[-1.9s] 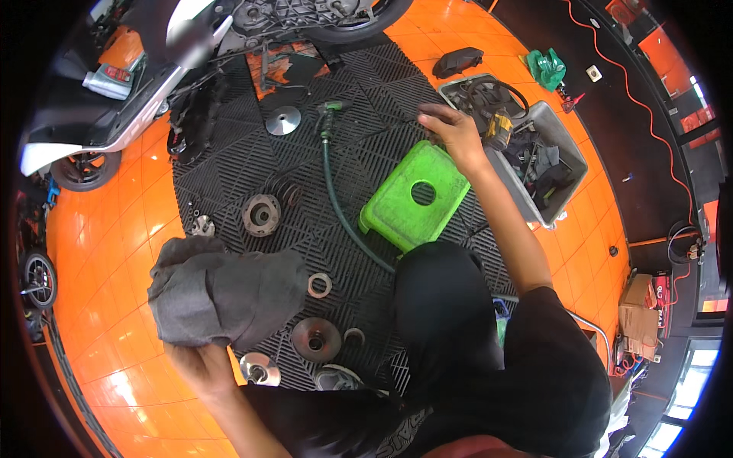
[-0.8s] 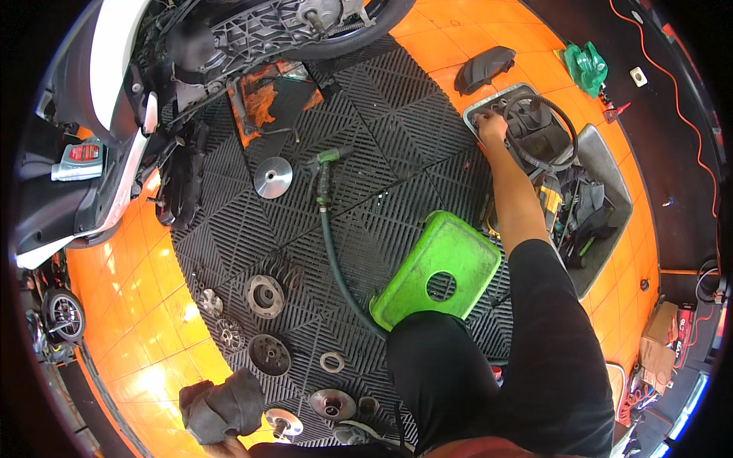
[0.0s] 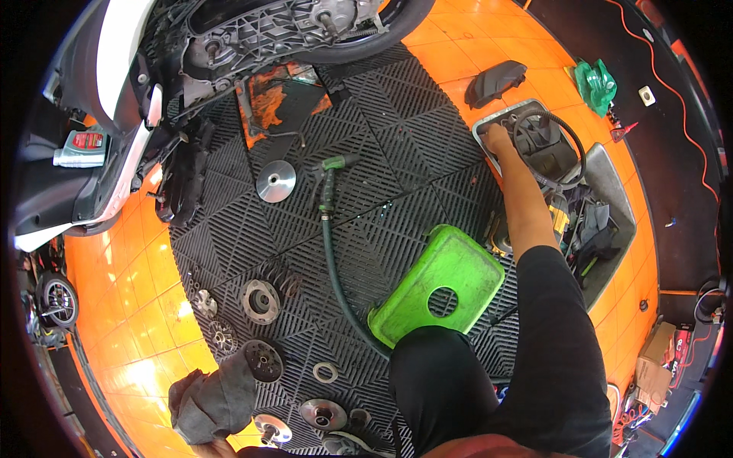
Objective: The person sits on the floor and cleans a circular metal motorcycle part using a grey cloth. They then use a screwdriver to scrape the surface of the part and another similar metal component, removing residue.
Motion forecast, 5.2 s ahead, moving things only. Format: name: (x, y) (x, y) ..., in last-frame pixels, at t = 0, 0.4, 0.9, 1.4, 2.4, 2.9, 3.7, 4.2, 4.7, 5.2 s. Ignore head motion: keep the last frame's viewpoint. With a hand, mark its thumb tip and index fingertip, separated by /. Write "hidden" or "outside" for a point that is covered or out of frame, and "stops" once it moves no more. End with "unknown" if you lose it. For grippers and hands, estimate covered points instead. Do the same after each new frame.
grey cloth: (213, 398) (212, 402) (201, 392) (221, 446) (196, 437) (190, 427) (254, 409) (260, 395) (249, 411) (279, 391)
left hand: (168, 380)/(169, 364) (177, 407)/(178, 388) (178, 419)/(155, 374) outside (202, 445)/(192, 428) (160, 422)/(158, 404) (204, 437)/(191, 413) (220, 438)/(191, 401) (203, 410)/(195, 384) (242, 392)/(246, 378)
right hand: (480, 135)/(480, 131) (466, 101)/(472, 99) (253, 370)/(194, 346) (206, 406)/(146, 391) (201, 386)/(138, 391) (206, 410)/(145, 410) (228, 383)/(226, 342) (205, 398)/(207, 350) (227, 430)/(218, 391) (584, 250)/(588, 241)

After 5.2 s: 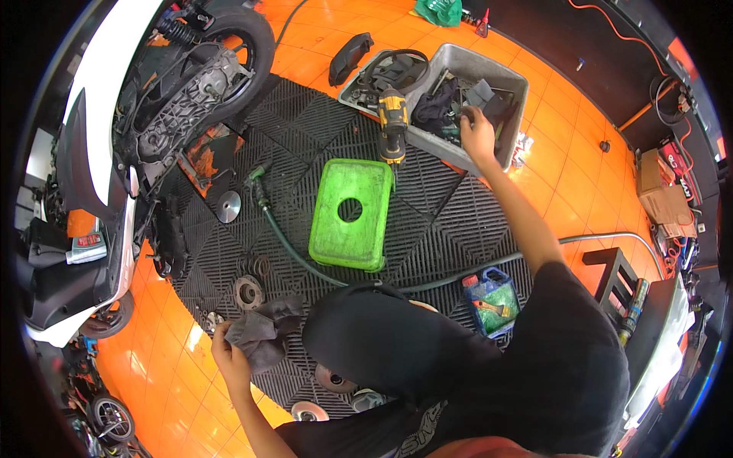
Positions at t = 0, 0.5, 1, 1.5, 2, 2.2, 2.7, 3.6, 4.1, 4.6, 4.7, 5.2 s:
grey cloth: (263, 332) (281, 356) (275, 344) (285, 365) (292, 329) (318, 245) hidden hidden (371, 311) stops
green-handled screwdriver: hidden (468, 115) (456, 105) (506, 142) (499, 160) (466, 238) (417, 287) (346, 348) (340, 351) (351, 352) stops
round metal pulley half with a brownish back: (334, 379) (334, 379) (334, 379) (334, 379) (334, 379) (334, 379) (334, 379) (334, 379) (334, 379) (339, 372) (339, 372) (345, 367)
left hand: (234, 339)/(235, 326) (254, 368)/(253, 355) (248, 374)/(247, 359) (255, 397)/(254, 382) (251, 342)/(243, 318) (293, 234)/(289, 214) (372, 326)/(368, 311) outside/(314, 447) (328, 388)/(325, 387) (333, 379)/(330, 379) (334, 379)/(329, 379) (354, 380)/(357, 381)
right hand: (464, 117)/(465, 110) (456, 143)/(458, 128) (458, 125)/(455, 118) (515, 145)/(506, 130) (502, 171)/(491, 155) (473, 245)/(457, 230) (420, 288)/(402, 281) (360, 340)/(342, 341) (354, 345)/(337, 343) (362, 347)/(346, 345) (363, 347)/(348, 344) (362, 346)/(352, 335)

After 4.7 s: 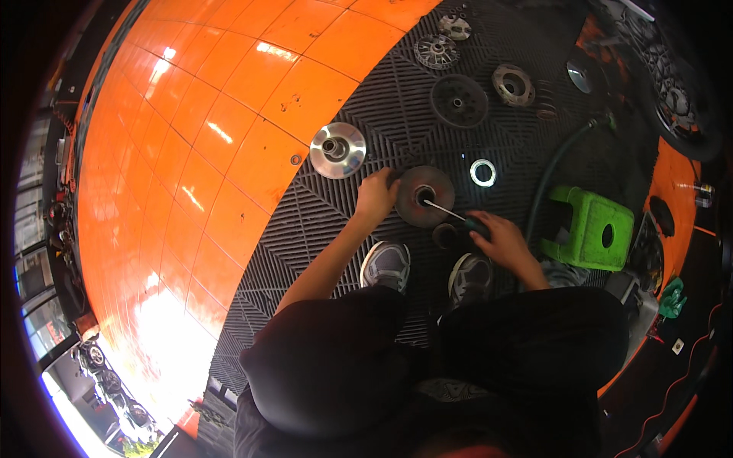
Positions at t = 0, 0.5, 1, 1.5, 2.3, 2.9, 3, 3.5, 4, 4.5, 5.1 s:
round metal pulley half with a brownish back: (425, 196) (426, 201) (428, 200) (431, 199) stops
left hand: (398, 182)/(394, 174) (399, 208)/(390, 208) (402, 188)/(393, 184) (402, 195)/(391, 192) (417, 194)/(404, 189) (420, 189)/(410, 175) (420, 192)/(411, 178) (416, 195)/(406, 184) stops

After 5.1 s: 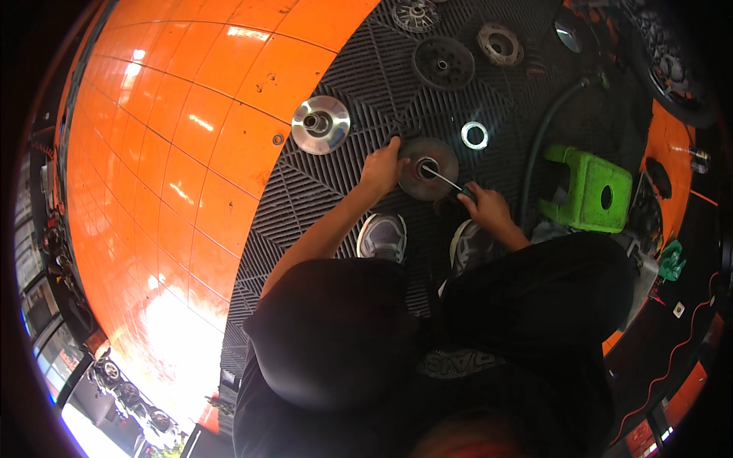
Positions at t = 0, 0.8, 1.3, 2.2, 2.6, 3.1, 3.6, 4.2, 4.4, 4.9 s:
left hand: (408, 160)/(395, 150) (409, 151)/(402, 150) stops
right hand: (460, 196)/(468, 185) (458, 200)/(473, 193) (456, 201)/(467, 192) (451, 190)/(463, 193) (451, 192)/(463, 203) (456, 197)/(464, 185) (456, 208)/(463, 197) (453, 203)/(459, 199) (453, 200)/(457, 202) (455, 201)/(460, 213)

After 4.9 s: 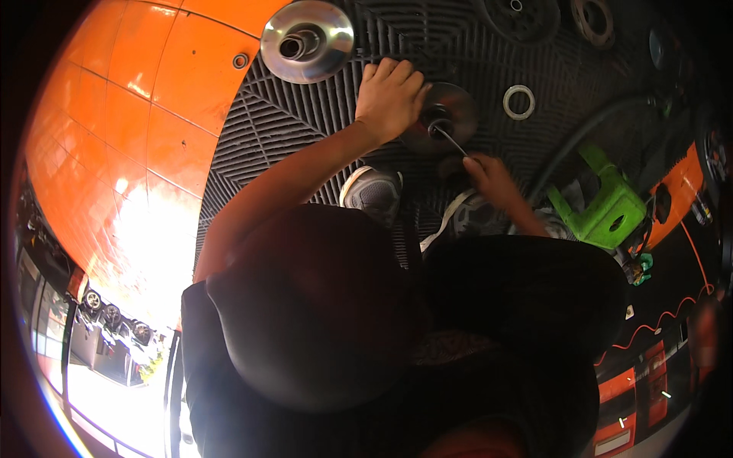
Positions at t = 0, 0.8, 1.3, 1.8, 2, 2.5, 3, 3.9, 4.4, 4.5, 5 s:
green-handled screwdriver: (464, 152) (467, 148) (467, 147) (463, 150) (463, 150) (466, 148) (466, 143) (461, 138) stops
round metal pulley half with a brownish back: (439, 118) (444, 115) (444, 115) (443, 116) (444, 115) (444, 114) (447, 111) (446, 105) stops
left hand: (425, 88)/(417, 84) (409, 107)/(398, 100) (449, 83)/(454, 74) (443, 86)/(452, 77) (443, 85)/(453, 75) (446, 83)/(453, 74) (445, 81)/(452, 70) (447, 73)/(448, 65) stops
right hand: (465, 160)/(465, 169) (463, 156)/(479, 154) (465, 153)/(480, 151) (461, 156)/(468, 156) (461, 154)/(463, 160) (464, 155)/(470, 158) (466, 153)/(474, 152) (464, 144)/(465, 170) (467, 143)/(477, 146) (466, 142)/(471, 150) (468, 138)/(477, 170)

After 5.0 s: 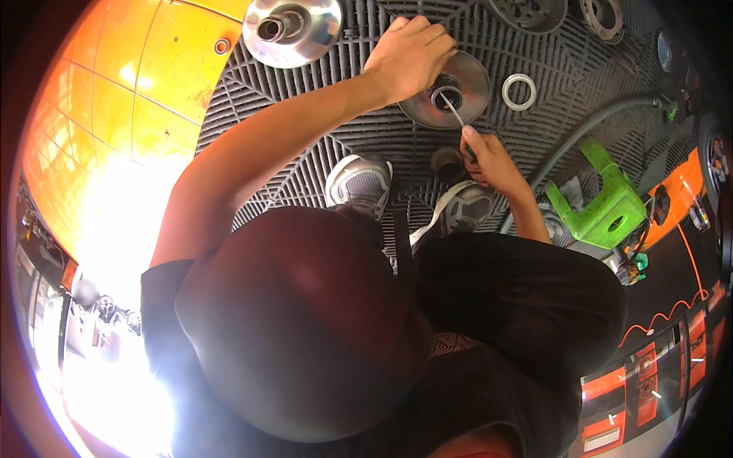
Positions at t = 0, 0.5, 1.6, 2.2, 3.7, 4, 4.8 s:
green-handled screwdriver: (462, 125) (470, 135) (466, 131) (466, 127) (469, 110) (502, 120) (584, 151)
round metal pulley half with a brownish back: (446, 90) (448, 93) (446, 90) (443, 86) (442, 87) (443, 88) (450, 114)
left hand: (445, 57)/(448, 48) (451, 56)/(452, 47) (449, 53)/(447, 46) (449, 51)/(447, 44) (447, 49)/(444, 44) (443, 52)/(439, 45) (443, 99)/(444, 85)
right hand: (465, 129)/(473, 163) (469, 153)/(475, 137) (469, 142)/(459, 145) (473, 135)/(459, 141) (469, 123)/(461, 120) (505, 141)/(504, 127) (580, 161)/(592, 151)

